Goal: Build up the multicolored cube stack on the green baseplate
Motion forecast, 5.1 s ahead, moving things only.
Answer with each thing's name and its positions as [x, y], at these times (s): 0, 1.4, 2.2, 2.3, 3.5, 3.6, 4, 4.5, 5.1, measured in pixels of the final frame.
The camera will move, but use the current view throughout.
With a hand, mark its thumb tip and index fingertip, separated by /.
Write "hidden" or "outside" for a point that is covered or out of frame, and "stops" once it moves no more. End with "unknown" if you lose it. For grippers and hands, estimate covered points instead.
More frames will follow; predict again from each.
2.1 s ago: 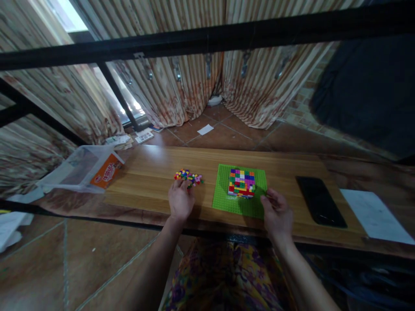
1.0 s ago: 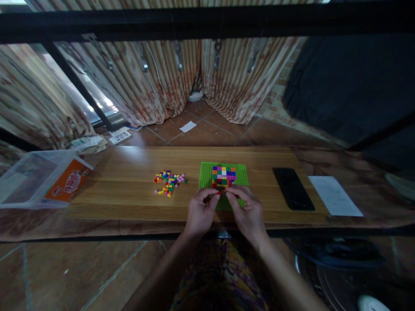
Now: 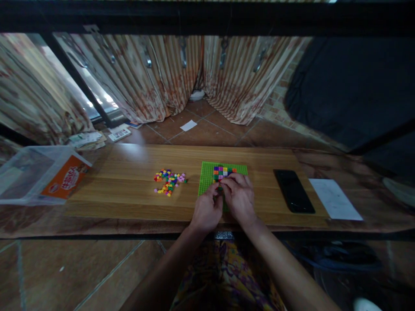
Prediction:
left hand: [220, 197]/[222, 186] [211, 198]/[212, 186] [155, 182]/[156, 183] [155, 182]/[156, 182] [215, 193]/[217, 189] [214, 194]/[216, 189] [213, 196]/[215, 184] [218, 198]/[221, 184] [218, 199]/[220, 183]
right hand: [223, 183]/[218, 184] [224, 181]/[236, 171] [235, 189]/[238, 182] [235, 189]/[239, 182] [220, 190]/[215, 191] [220, 189]/[216, 191] [220, 183]/[217, 183] [225, 183]/[224, 178] [222, 179]/[230, 170]

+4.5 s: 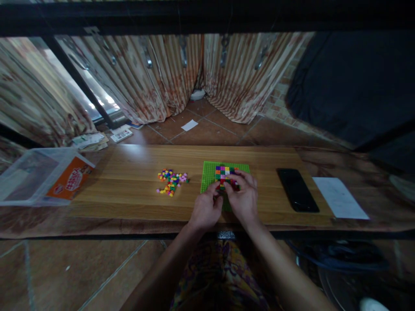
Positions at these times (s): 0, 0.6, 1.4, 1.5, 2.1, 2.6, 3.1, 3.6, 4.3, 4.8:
small yellow brick: hidden hidden hidden hidden [160, 191] [197, 192] [217, 181] hidden hidden hidden
left hand: [220, 198]/[223, 183] [220, 199]/[222, 182] [168, 200]/[166, 195] [166, 199]/[164, 195] [171, 198]/[173, 193] [197, 195]/[198, 188] [215, 183]/[219, 172] [217, 182]/[224, 170] [216, 179]/[216, 168] [218, 178]/[214, 170]
right hand: [227, 182]/[226, 177] [224, 178]/[232, 169] [236, 186]/[239, 178] [235, 187]/[238, 179] [233, 193]/[232, 184] [234, 195]/[231, 190] [244, 195]/[240, 191] [245, 194]/[241, 190] [244, 185]/[244, 179] [238, 185]/[237, 179]

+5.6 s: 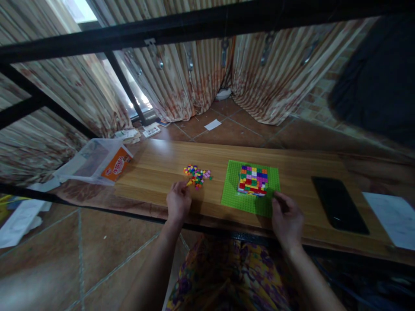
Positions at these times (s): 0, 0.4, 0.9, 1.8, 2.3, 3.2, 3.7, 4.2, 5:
small yellow brick: hidden [186, 184] [225, 182] [241, 178] [242, 178] hidden hidden hidden hidden
left hand: [186, 189]/[188, 185] [184, 187]/[187, 184] [223, 184]/[227, 183] [237, 178]/[242, 178] [240, 179]/[243, 179] [239, 176]/[240, 182] [246, 178]/[242, 179] [250, 177]/[243, 177] [225, 188]/[229, 181]
right hand: [274, 199]/[274, 193] [274, 200]/[272, 194] [273, 199]/[269, 194] [270, 199]/[265, 193] [270, 200]/[265, 193] [270, 200]/[263, 194] [270, 200]/[263, 194] stops

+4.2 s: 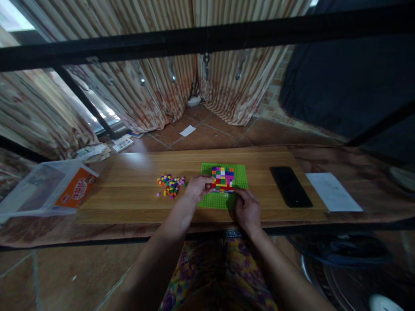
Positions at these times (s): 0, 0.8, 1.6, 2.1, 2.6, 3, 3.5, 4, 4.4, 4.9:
small yellow brick: hidden hidden hidden hidden hidden hidden hidden hidden [198, 188] [211, 182]
left hand: [218, 178]/[213, 180] [199, 192]/[201, 185] [209, 178]/[212, 179] [214, 178]/[212, 179] [217, 178]/[212, 180] [202, 178]/[202, 186] [164, 203]/[165, 200] [164, 197]/[165, 196] [198, 191]/[203, 189] [210, 185]/[210, 186]
right hand: [240, 198]/[232, 192] [239, 199]/[231, 193] [238, 198]/[231, 193] [238, 198]/[231, 193] [238, 198]/[231, 194] [238, 199]/[231, 194] [236, 200]/[231, 196] [232, 205]/[228, 203] stops

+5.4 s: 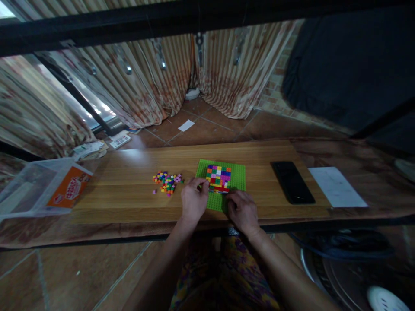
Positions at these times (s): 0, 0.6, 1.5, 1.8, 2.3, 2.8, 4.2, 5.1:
green baseplate with multicolored cube stack: [220, 184] [220, 184] [217, 189] [213, 188] stops
small yellow brick: [208, 180] [209, 180] [202, 186] [202, 186] [202, 186] [202, 186] hidden hidden
small orange-yellow brick: hidden hidden hidden hidden hidden [183, 187] [198, 186] [194, 187]
left hand: [207, 182]/[209, 184] [207, 179]/[207, 183] [159, 196]/[160, 194] [163, 191]/[161, 190] [164, 190]/[162, 190] [184, 190]/[184, 189] [199, 188]/[200, 188] [196, 189]/[197, 185]

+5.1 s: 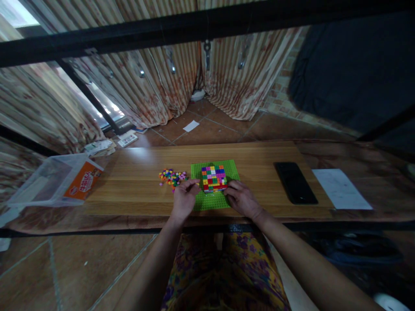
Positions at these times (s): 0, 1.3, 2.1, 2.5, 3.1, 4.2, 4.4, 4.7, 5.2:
left hand: [200, 185]/[200, 182] [202, 182]/[203, 182] [204, 181]/[204, 183] [173, 195]/[173, 192] [175, 189]/[174, 189] [179, 188]/[181, 184] [185, 188]/[186, 184] [202, 189]/[204, 189] [206, 186]/[205, 185]

